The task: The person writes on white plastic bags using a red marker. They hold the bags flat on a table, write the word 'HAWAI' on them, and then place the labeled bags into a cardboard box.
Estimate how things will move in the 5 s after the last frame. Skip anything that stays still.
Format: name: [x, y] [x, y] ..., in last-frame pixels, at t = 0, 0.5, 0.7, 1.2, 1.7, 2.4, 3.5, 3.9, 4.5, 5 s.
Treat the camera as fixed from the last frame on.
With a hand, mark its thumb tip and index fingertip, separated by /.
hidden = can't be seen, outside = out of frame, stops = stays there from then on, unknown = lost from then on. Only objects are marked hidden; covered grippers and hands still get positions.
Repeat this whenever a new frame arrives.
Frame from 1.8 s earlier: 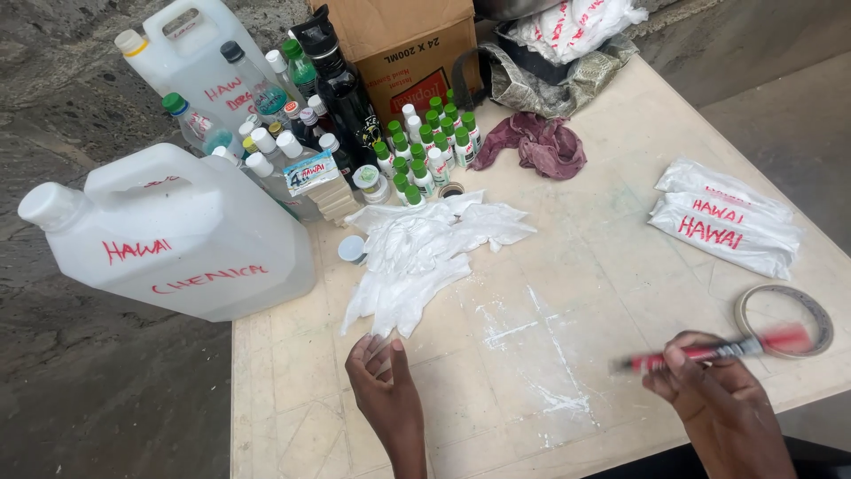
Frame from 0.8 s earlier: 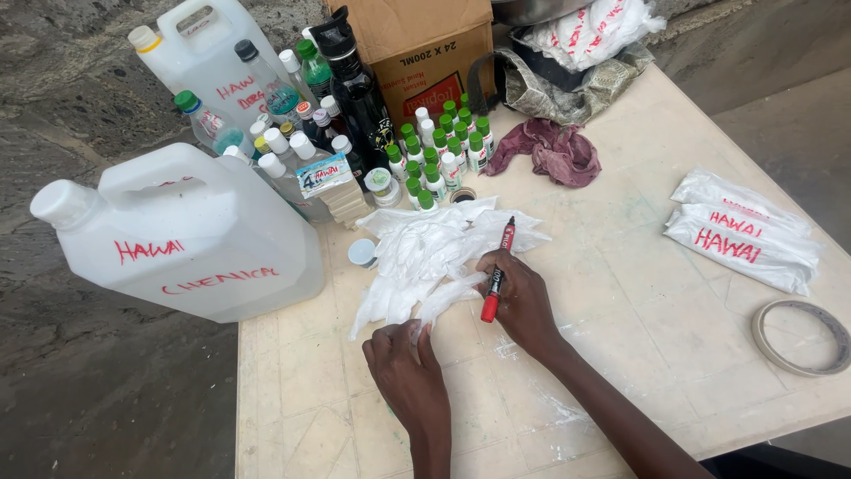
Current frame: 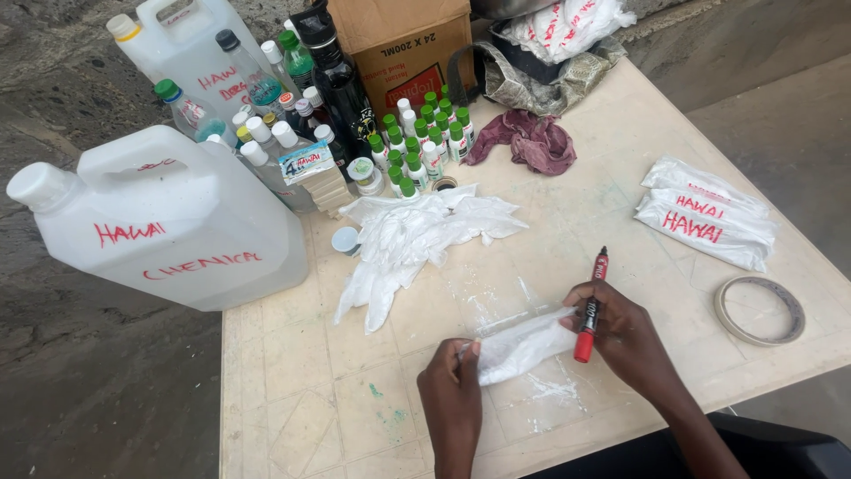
red marker: [593, 305] [617, 309] [601, 326] [592, 337] [591, 330] [602, 309] [585, 418] [580, 427] [601, 418] [616, 388]
small white plastic bag: [519, 347] [534, 360] [538, 360] [540, 369] [543, 376] [554, 369] [558, 357] stops
left hand: [473, 341]/[479, 360] [485, 354]/[481, 347] [514, 355]/[512, 346] [514, 359]/[515, 368] [518, 366]/[506, 371] [536, 378]/[525, 377] [527, 378]/[522, 383] [522, 384]/[518, 377] [549, 382]/[549, 357] [558, 399]/[551, 355]
right hand: [560, 325]/[566, 309] [595, 339]/[592, 311] [576, 357]/[571, 321] [571, 354]/[565, 338] [590, 348]/[573, 337] [602, 325]/[586, 318] [548, 420]/[565, 412] [547, 429]/[556, 420] [568, 415]/[567, 402] [587, 385]/[591, 377]

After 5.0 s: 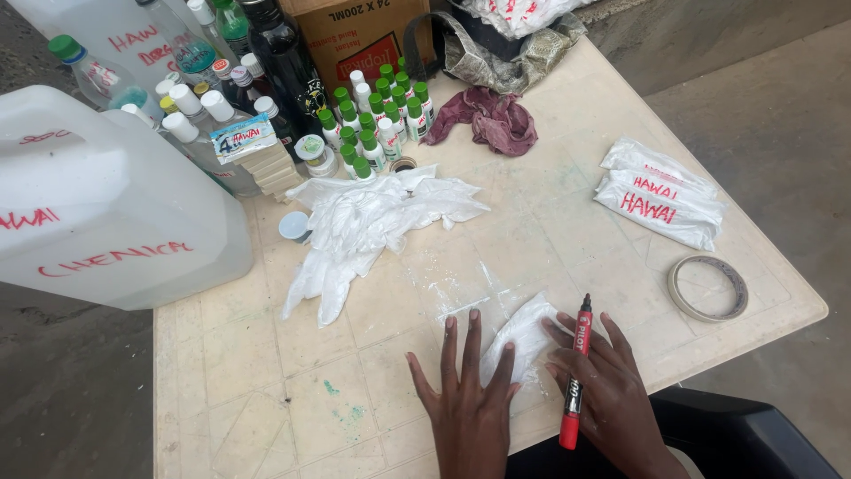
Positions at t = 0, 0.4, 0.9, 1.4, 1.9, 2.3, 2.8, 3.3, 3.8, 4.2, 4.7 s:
red marker: [577, 373] [580, 357] [564, 370] [552, 388] [564, 392] [571, 379] [573, 361] [550, 375] [536, 389] [534, 416] [537, 315]
small white plastic bag: [521, 339] [520, 341] [519, 338] [511, 340] [516, 340] [518, 340] [523, 338] [514, 339] [510, 344] [511, 345] [506, 357]
left hand: [520, 386]/[513, 343] [499, 376]/[497, 349] [519, 385]/[513, 338] [520, 394]/[504, 344] [524, 410]/[504, 358] [520, 413]/[494, 358] [542, 385]/[509, 327] [527, 391]/[496, 338] [507, 405]/[479, 350] [485, 404]/[466, 356] [495, 360]/[477, 350]
right hand: [549, 371]/[553, 363] [553, 359]/[549, 346] [541, 374]/[528, 352] [534, 389]/[519, 368] [541, 392]/[527, 369] [545, 379]/[538, 356] [547, 365]/[542, 336] [532, 380]/[517, 344] [519, 395]/[502, 362] [512, 434]/[498, 390] [519, 331]/[506, 314]

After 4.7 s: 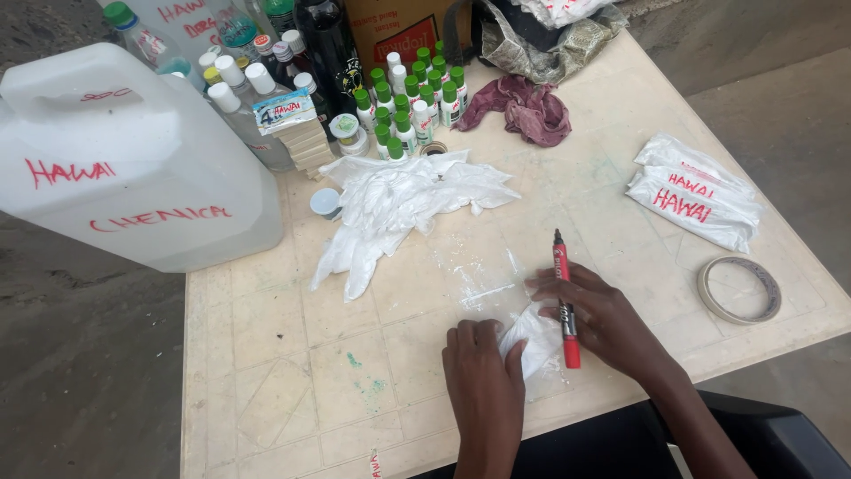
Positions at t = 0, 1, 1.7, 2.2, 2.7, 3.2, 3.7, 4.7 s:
red marker: [565, 299] [611, 302] [586, 308] [590, 306] [599, 305] [572, 327] [566, 330] [572, 351]
small white plastic bag: [531, 339] [554, 337] [559, 348] [542, 349] [529, 344] [516, 351] [528, 349] [533, 359]
left hand: [518, 342]/[501, 331] [543, 362]/[527, 338] [542, 349]/[552, 355] [503, 347]/[512, 347] [494, 334]/[495, 336] [485, 332]/[475, 324] [513, 337]/[508, 335] [508, 337]/[510, 358]
right hand: [546, 315]/[534, 297] [585, 318]/[575, 303] [581, 321]/[556, 323] [593, 320]/[572, 323] [606, 323]/[577, 321] [556, 348]/[547, 324] [582, 346]/[552, 335] [557, 367]/[551, 344]

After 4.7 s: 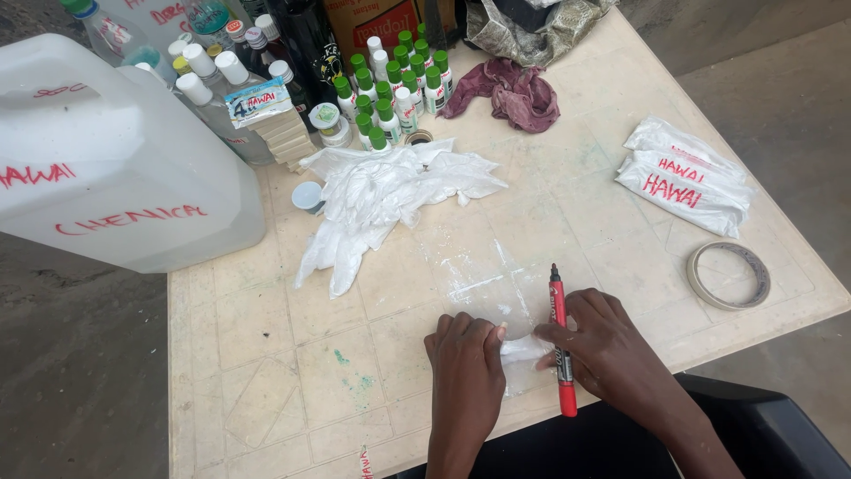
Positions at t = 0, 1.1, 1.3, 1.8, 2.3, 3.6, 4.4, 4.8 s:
red marker: [561, 341] [581, 330] [574, 339] [581, 307] [578, 365] [545, 368] [529, 382] [570, 349]
small white plastic bag: [521, 350] [518, 344] [518, 343] [524, 325] [534, 320] [515, 327] stops
left hand: [496, 329]/[498, 349] [494, 355]/[492, 348] [490, 352]/[487, 345] [477, 354]/[500, 327] [529, 379]/[522, 332] [523, 394]/[494, 338] [523, 393]/[494, 339] [527, 400]/[494, 340]
right hand: [546, 357]/[539, 334] [557, 338]/[547, 319] [556, 348]/[544, 326] [577, 308]/[555, 296] [555, 363]/[541, 328] [527, 368]/[514, 335] [515, 385]/[499, 346] [550, 354]/[547, 314]

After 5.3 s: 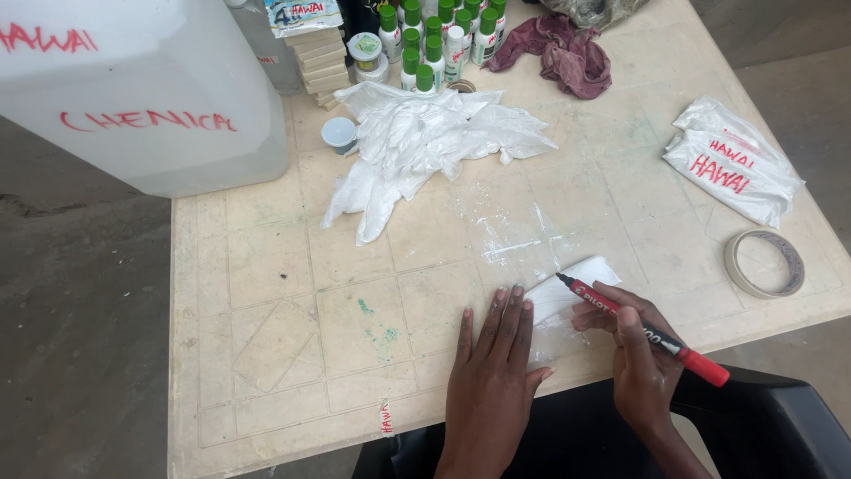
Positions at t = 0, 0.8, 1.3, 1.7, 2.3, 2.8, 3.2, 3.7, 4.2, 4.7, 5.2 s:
red marker: [642, 329] [640, 340] [628, 322] [619, 326] [605, 327] [617, 325] [613, 326] [609, 324] [616, 330] [612, 328] [628, 333]
left hand: [552, 366]/[528, 301] [549, 372]/[526, 302] [549, 374]/[522, 300] [551, 380]/[516, 297] stops
right hand: [626, 312]/[599, 288] [577, 317]/[583, 309] [566, 319]/[569, 308] [559, 320]/[560, 314] [548, 321]/[542, 307] [558, 320]/[556, 312] [554, 319]/[551, 303] [552, 315]/[546, 303] [557, 323]/[558, 311] [553, 319]/[553, 308] [566, 321]/[567, 314]

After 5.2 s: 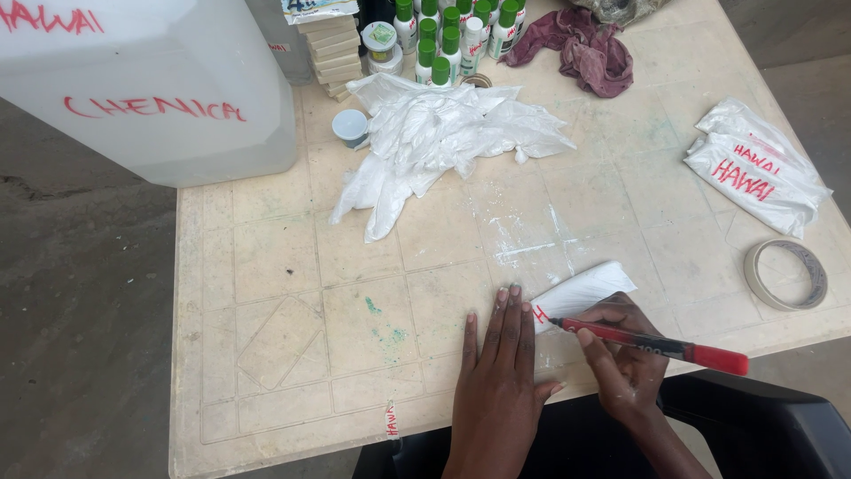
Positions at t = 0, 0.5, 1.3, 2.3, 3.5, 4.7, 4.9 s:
right hand: [582, 328]/[584, 320] [574, 323]/[571, 310] [576, 318]/[574, 307] [589, 318]/[591, 311] [584, 313]/[585, 304] stops

